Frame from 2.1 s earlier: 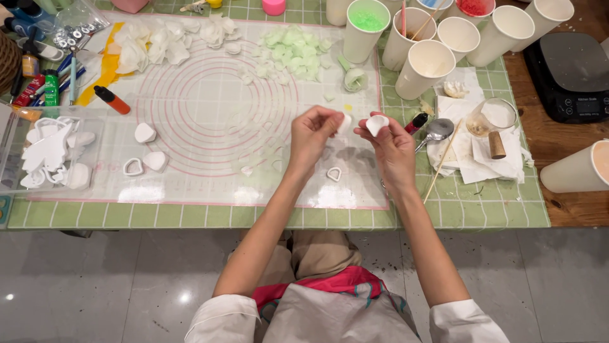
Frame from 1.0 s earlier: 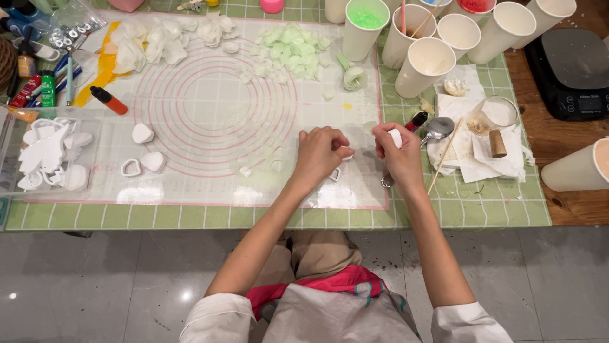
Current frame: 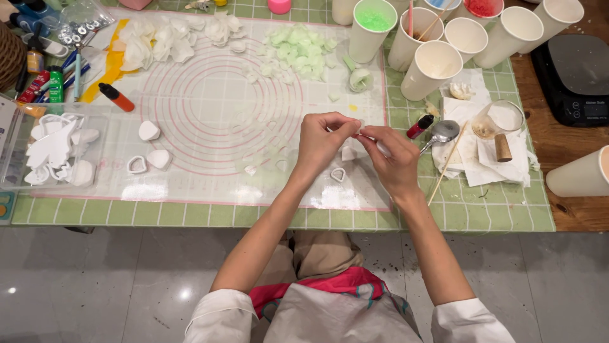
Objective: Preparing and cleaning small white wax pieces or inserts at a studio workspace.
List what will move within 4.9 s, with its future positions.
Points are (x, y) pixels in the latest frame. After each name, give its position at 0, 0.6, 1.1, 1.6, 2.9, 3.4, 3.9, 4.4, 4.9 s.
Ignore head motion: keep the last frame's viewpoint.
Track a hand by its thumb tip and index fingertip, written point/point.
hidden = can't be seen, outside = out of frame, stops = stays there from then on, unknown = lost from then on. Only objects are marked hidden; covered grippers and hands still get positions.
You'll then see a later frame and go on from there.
white petal-shaped outline cutter: (338, 174) (338, 174) (338, 174) (338, 174) (338, 174) (284, 146) (294, 158) (298, 163) (297, 162)
white petal mold, lower half: (383, 149) (377, 139) (375, 146) (378, 148) (382, 147) (377, 152) (331, 172) (327, 173) hidden
left hand: (355, 124)/(359, 125) (350, 118)/(352, 122) (347, 120)/(349, 123) (350, 123)/(348, 130) (338, 165)/(334, 156) (304, 150)/(298, 135) (300, 167)/(292, 154) (306, 172)/(299, 156) (295, 170)/(296, 156)
right hand: (363, 137)/(366, 130) (356, 126)/(359, 117) (353, 129)/(355, 125) (356, 130)/(358, 127) (363, 136)/(360, 131) (357, 143)/(354, 138) (316, 167)/(311, 157) (312, 169)/(307, 156) (303, 170)/(305, 158)

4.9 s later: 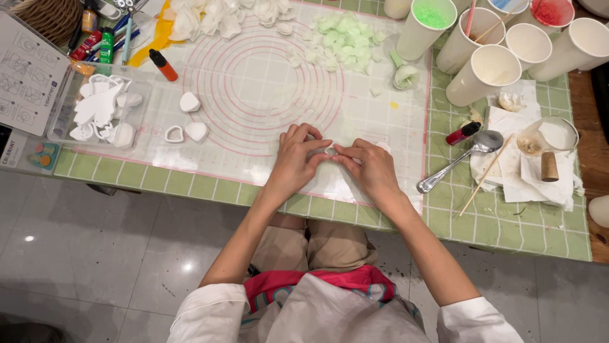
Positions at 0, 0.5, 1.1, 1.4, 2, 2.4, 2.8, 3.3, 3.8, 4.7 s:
right hand: (335, 160)/(338, 148) (333, 160)/(338, 153) (333, 158)/(336, 152) (332, 156)/(337, 151) (337, 158)/(334, 148) (340, 165)/(343, 144) (338, 166)/(342, 146) (339, 167)/(343, 148) stops

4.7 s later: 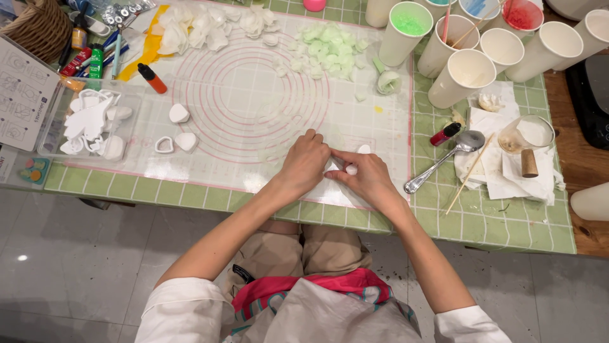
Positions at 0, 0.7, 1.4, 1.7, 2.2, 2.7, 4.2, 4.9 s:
white petal-shaped outline cutter: hidden hidden (357, 144) (368, 148) (367, 149) (361, 142) (348, 168) (348, 168)
white petal mold, lower half: (351, 170) (350, 170) (386, 160) (400, 165) (401, 162) hidden (396, 152) (377, 145)
left hand: (318, 167)/(322, 160) (317, 165)/(316, 159) (355, 143)/(364, 137) (368, 145)/(375, 140) (366, 148)/(369, 144) (354, 141)/(362, 135) (375, 138)/(379, 137) (374, 143)/(373, 139)
right hand: (328, 176)/(332, 153) (327, 177)/(332, 152) (362, 151)/(364, 129) (372, 155)/(375, 137) (375, 152)/(374, 138) (394, 139)/(388, 141) (407, 144)/(393, 134) (387, 148)/(377, 136)

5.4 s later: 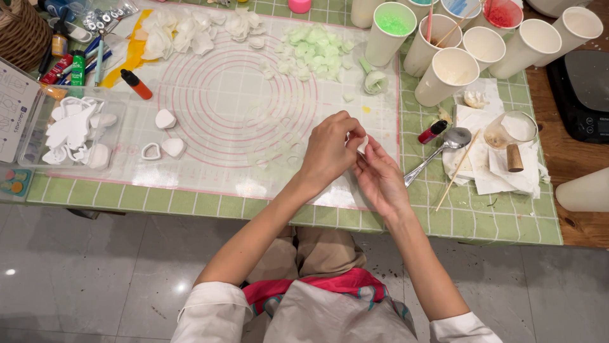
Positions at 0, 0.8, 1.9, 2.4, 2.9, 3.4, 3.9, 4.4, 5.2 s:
white petal mold, upper half: (353, 152) (353, 152) (383, 138) (380, 141) (390, 138) (397, 134) (388, 137) (386, 135) (382, 133)
white petal mold, lower half: (363, 145) (391, 135) (383, 144) (380, 146) (392, 146) (396, 140) (388, 143) (385, 140) (381, 138)
thin translucent wax petal: (363, 143) (391, 133) hidden hidden hidden hidden hidden hidden hidden
left hand: (360, 138)/(359, 136) (351, 166)/(344, 144) (380, 145)/(385, 128) (363, 147)/(387, 134) (393, 162)/(394, 122) (398, 142)/(398, 123) (379, 132)/(386, 129) (384, 134)/(383, 132) (385, 136)/(380, 127)
right hand: (371, 148)/(363, 136) (402, 140)/(395, 126) (393, 143)/(386, 131) (397, 142)/(385, 139) (398, 148)/(392, 128) (401, 142)/(396, 127) (386, 141)/(389, 130) (395, 137)/(383, 129) (393, 137)/(379, 127)

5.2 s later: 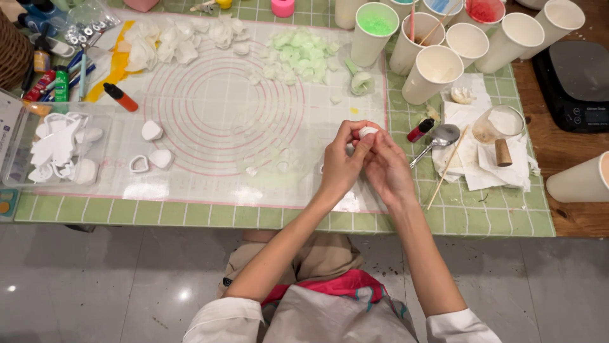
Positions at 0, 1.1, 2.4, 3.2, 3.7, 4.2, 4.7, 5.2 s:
white petal-shaped outline cutter: (323, 169) (323, 169) (323, 169) (323, 169) (323, 169) (323, 169) (294, 128) (304, 153)
white petal mold, upper half: (368, 131) hidden (362, 153) stops
white petal mold, lower half: (368, 136) (391, 140) (396, 150) (391, 157) (385, 153) (385, 154) (377, 158) (339, 167)
thin translucent wax petal: hidden (388, 137) (371, 130) (368, 130) hidden hidden hidden hidden
left hand: (372, 135)/(367, 126) (382, 138)/(383, 130) (368, 126)/(365, 130) (363, 133)/(361, 129) (312, 80)/(309, 79) (318, 140)/(322, 131) (302, 138)/(303, 123) (304, 159)/(312, 131)
right hand: (380, 135)/(366, 125) (397, 141)/(392, 139) (374, 140)/(382, 127) (373, 139)/(375, 137) (369, 145)/(371, 136) (369, 146)/(368, 138) (362, 149)/(360, 142) (324, 162)/(318, 154)

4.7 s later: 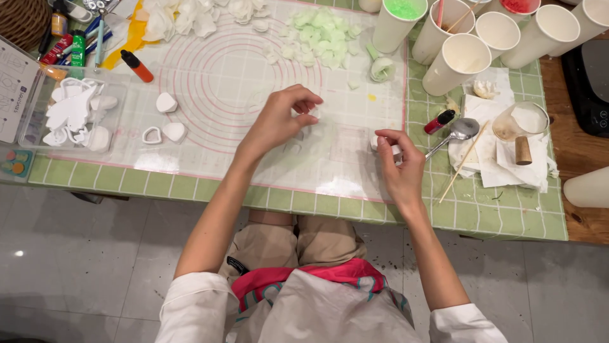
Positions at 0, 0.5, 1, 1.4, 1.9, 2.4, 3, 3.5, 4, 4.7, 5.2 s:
white petal-shaped outline cutter: (313, 113) (321, 140) (321, 142) (320, 141) (322, 141) (321, 142) (320, 139) (321, 140) (322, 140) (328, 146) (331, 147)
white petal mold, lower half: (395, 151) (354, 157) (345, 153) hidden hidden hidden hidden hidden hidden hidden hidden
left hand: (318, 125)/(321, 109) (319, 147)/(329, 119) (318, 148)/(327, 123) (314, 139)/(316, 135) (318, 143)/(316, 139) (317, 142)/(316, 139) (316, 141)/(315, 139) (315, 141)/(316, 133) (324, 148)/(321, 135) (321, 154)/(332, 140) (324, 151)/(334, 141)
right hand: (380, 140)/(379, 133) (340, 151)/(335, 142) (326, 151)/(327, 135) (323, 151)/(329, 140) (321, 148)/(324, 142) (321, 148)/(323, 142) (323, 149)/(325, 139) (334, 148)/(332, 125) (333, 153)/(333, 140) (335, 155)/(332, 144) (337, 155)/(334, 148)

